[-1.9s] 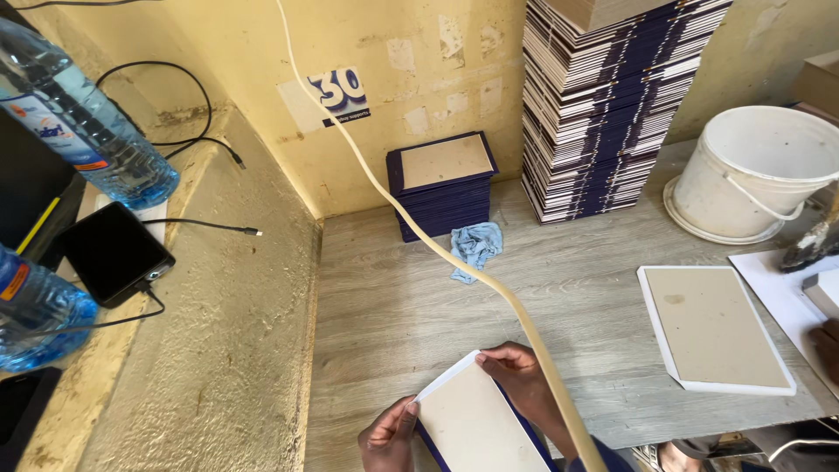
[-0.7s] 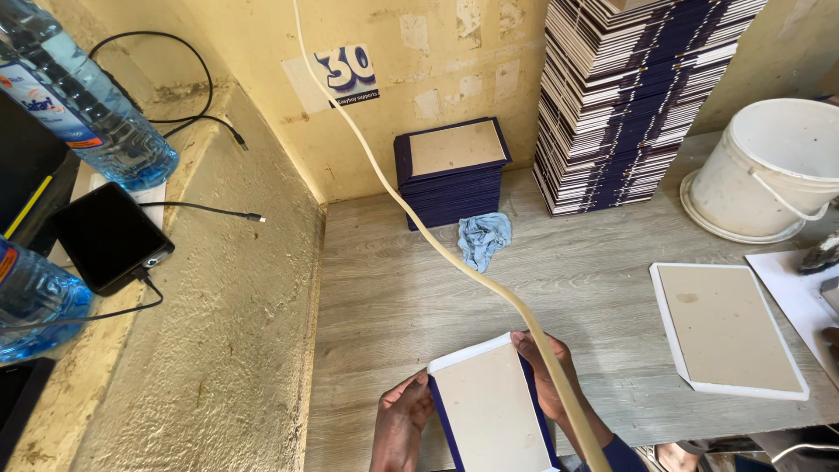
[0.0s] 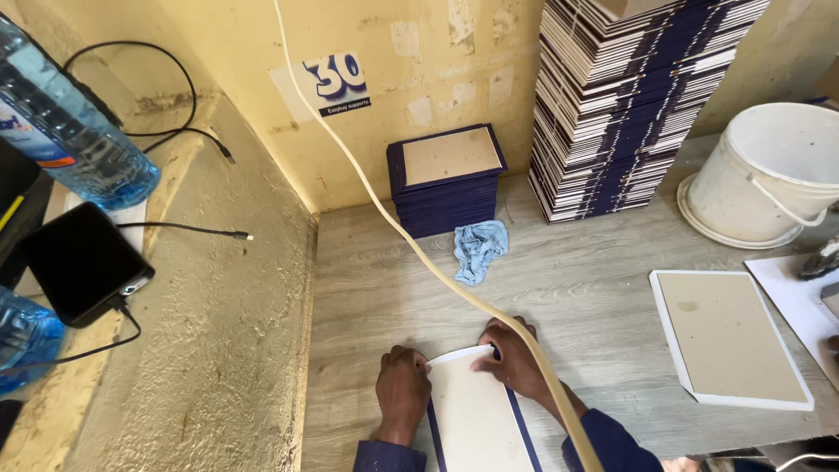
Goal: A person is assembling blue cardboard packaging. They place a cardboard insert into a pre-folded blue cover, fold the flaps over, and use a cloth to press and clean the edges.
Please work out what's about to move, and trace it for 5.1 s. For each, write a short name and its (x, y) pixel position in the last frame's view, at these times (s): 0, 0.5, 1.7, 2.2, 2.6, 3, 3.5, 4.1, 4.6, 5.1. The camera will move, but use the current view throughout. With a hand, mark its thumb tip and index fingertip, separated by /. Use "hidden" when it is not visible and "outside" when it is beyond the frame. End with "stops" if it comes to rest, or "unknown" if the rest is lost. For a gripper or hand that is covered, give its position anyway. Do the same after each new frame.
blue cover with cardboard insert: (477, 420) (490, 424) (487, 441) (482, 433) (496, 452) (483, 441) (463, 438) (471, 434) (482, 429) (487, 433)
light blue cloth: (480, 248) (480, 248) (398, 331) (447, 252) stops
left hand: (416, 379)/(426, 379) (450, 397)/(439, 371) (462, 409)/(456, 391) unknown
right hand: (467, 376)/(483, 357) (483, 316)/(484, 326) (418, 378)/(414, 389) (444, 429)/(453, 391) (491, 401)/(475, 398) (490, 380)/(477, 380) (475, 396)/(471, 382) (490, 379)/(500, 398) (504, 362)/(500, 378) (521, 378)/(523, 384)

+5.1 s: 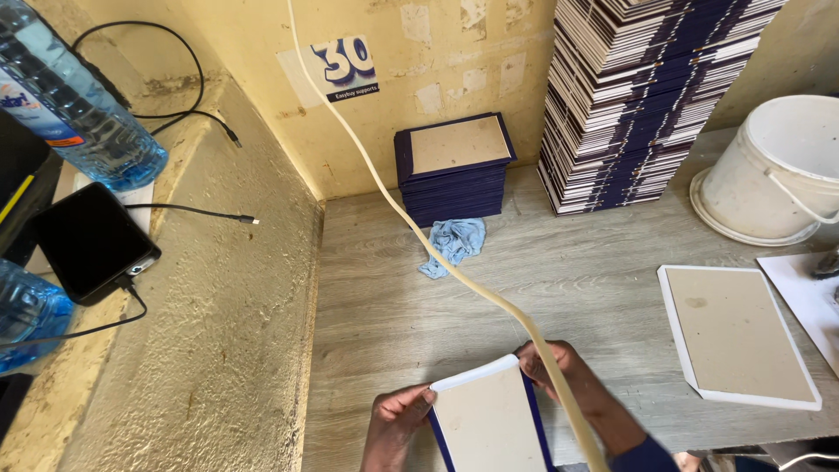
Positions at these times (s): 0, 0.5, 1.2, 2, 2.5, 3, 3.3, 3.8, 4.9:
blue cover with cardboard insert: (489, 425) (478, 412) (482, 413) (480, 417) (476, 417) (549, 404) (496, 184) (452, 140) (446, 142)
light blue cloth: (452, 244) (452, 244) (454, 241) (486, 309) (410, 301) stops
left hand: (435, 400)/(450, 398) (424, 366)/(433, 364) (462, 384)/(453, 361) (460, 388)/(453, 364) (443, 396)/(436, 377) (474, 418)/(473, 399) (437, 415)/(449, 403) (439, 385)/(449, 369) (427, 182)/(404, 169)
right hand: (524, 371)/(526, 378) (473, 376)/(486, 348) (460, 288)/(430, 285) (503, 364)/(505, 364) (440, 376)/(428, 362) (612, 414)/(589, 409) (517, 228)/(478, 203) (457, 180)/(434, 160) (509, 179)/(520, 170)

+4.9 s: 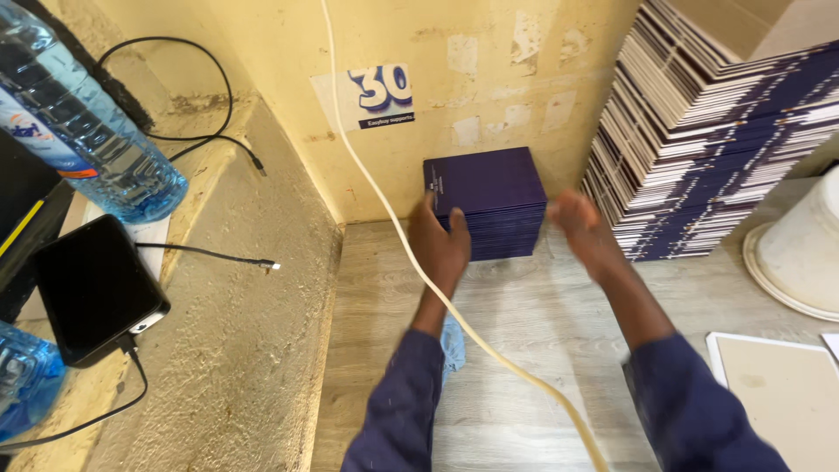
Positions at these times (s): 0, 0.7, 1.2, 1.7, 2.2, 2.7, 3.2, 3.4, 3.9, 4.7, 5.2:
blue cover with cardboard insert: (787, 397) (785, 418) outside outside (503, 451) (498, 455) (500, 460) (506, 464) (507, 463) (502, 461) outside
light blue cloth: (452, 345) (452, 345) (452, 345) (452, 345) (452, 345) (452, 345) (444, 341) (481, 365) (500, 375) (445, 357) (527, 385)
left hand: (460, 222)/(435, 205) outside (509, 424)/(549, 429) outside/(443, 448) (453, 429)/(451, 400) (483, 441)/(477, 406) (483, 449)/(476, 405) (481, 449)/(475, 414) (480, 440)/(471, 416) (488, 451)/(486, 430) unknown
right hand: (549, 225)/(560, 214) (832, 453)/outside outside (526, 465)/(529, 449) (476, 451)/(484, 402) (490, 449)/(485, 422) (450, 387)/(433, 381) (492, 404)/(504, 417) (518, 430)/(523, 432) (452, 405)/(453, 419) (493, 457)/(501, 457)

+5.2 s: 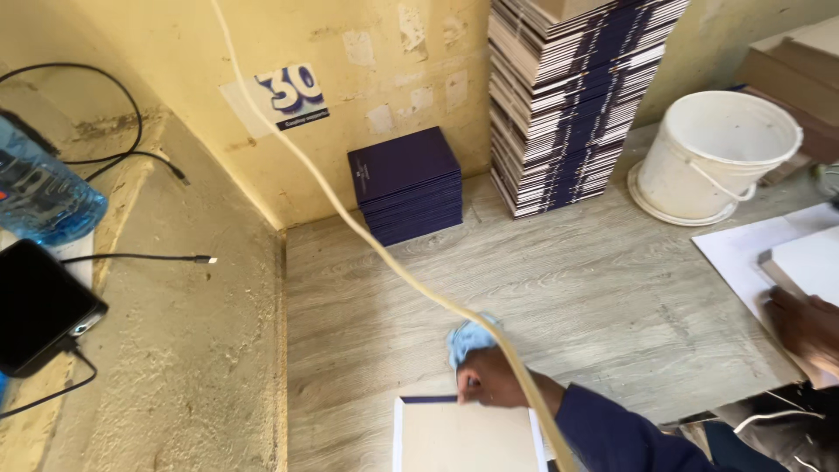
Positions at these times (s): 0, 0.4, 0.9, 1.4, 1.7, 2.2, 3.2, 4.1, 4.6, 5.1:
blue cover with cardboard insert: (463, 418) (462, 427) (479, 428) (465, 405) (456, 399) (469, 395) (465, 401) (464, 441) (453, 439) (455, 440)
light blue cloth: (472, 338) (495, 271) (495, 271) (495, 271) (495, 271) (494, 266) (454, 294) (455, 270) stops
right hand: (455, 409)/(462, 407) (470, 398)/(432, 317) (507, 394)/(511, 392) (437, 403)/(443, 363) (449, 395)/(446, 379) (467, 311)/(466, 307) (433, 349)/(444, 353) (458, 388)/(465, 400) (463, 377)/(456, 389) (458, 376)/(456, 367)

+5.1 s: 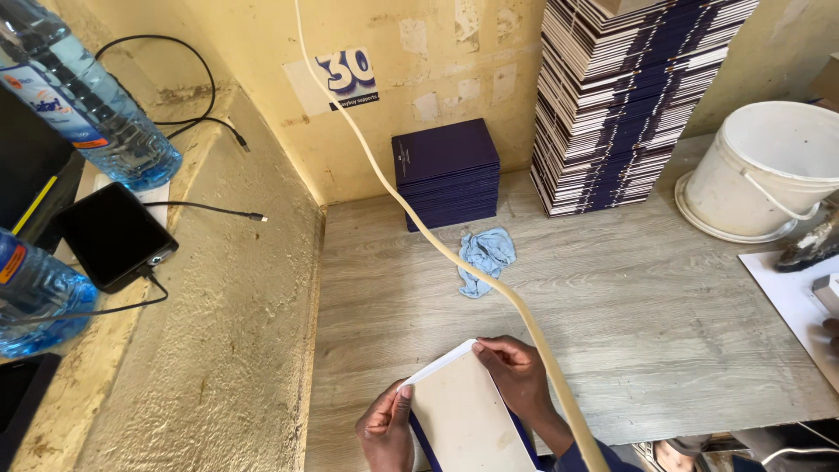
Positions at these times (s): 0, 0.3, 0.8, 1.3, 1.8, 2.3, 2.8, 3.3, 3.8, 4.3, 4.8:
left hand: (408, 396)/(409, 387) (405, 396)/(404, 387) (414, 399)/(424, 390) (412, 395)/(419, 383) (415, 385)/(423, 401) (423, 380)/(442, 380) (426, 389)/(438, 378) (431, 385)/(435, 374) (426, 387)/(428, 383) stops
right hand: (478, 358)/(477, 349) (489, 356)/(476, 358) (497, 348)/(495, 357) (504, 348)/(503, 351) (508, 348)/(507, 351) (510, 352)/(513, 359) (515, 358)/(512, 357) (524, 369)/(518, 366) (746, 262)/(790, 259) (786, 268)/(805, 268) (744, 276)/(795, 276)

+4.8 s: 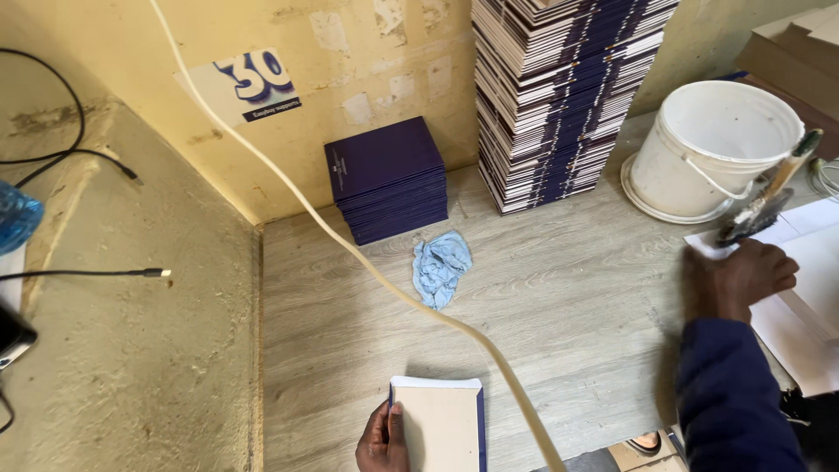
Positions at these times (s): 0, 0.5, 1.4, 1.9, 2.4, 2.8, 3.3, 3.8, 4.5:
blue cover with cardboard insert: (438, 427) (438, 438) (439, 446) (442, 451) (434, 441) (440, 434) (437, 441) (436, 439) (477, 456)
light blue cloth: (440, 267) (440, 267) (440, 267) (440, 267) (439, 268) (378, 347) (454, 282) (508, 298) (492, 317)
left hand: (397, 414)/(396, 407) (392, 414)/(404, 404) (368, 428)/(395, 398) (391, 425)/(401, 398) (389, 396)/(398, 410) (416, 428)/(396, 411) (421, 438)/(408, 415) (428, 438)/(393, 420) (419, 455)/(415, 443)
right hand: (690, 258)/(735, 253) (413, 432)/(403, 406) (395, 418)/(396, 371) (393, 401)/(396, 338) (438, 308)/(432, 287) (378, 388)/(375, 373) (471, 315)/(449, 309) (517, 320)/(528, 282) (516, 429)/(526, 402)

